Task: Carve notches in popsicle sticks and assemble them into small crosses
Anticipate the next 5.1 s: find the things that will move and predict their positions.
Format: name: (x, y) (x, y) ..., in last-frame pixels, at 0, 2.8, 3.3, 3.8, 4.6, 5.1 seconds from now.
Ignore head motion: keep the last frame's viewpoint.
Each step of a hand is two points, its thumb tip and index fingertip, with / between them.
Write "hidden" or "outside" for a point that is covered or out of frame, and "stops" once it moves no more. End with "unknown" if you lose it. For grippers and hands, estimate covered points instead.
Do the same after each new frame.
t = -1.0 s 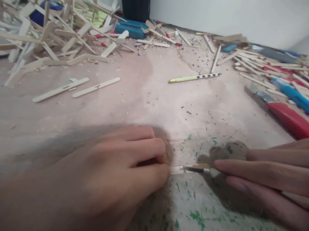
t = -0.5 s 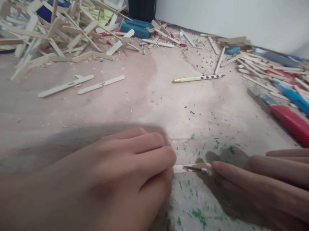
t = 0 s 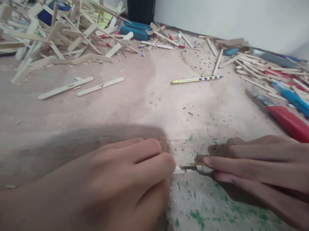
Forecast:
craft knife with dark blade: (209, 169) hidden (215, 171) (210, 167) (208, 170) (208, 170)
left hand: (161, 175)/(174, 188) (171, 183)/(155, 192) (169, 184)/(161, 191) (151, 165)/(151, 191) (149, 161)/(153, 188) (152, 158)/(153, 187)

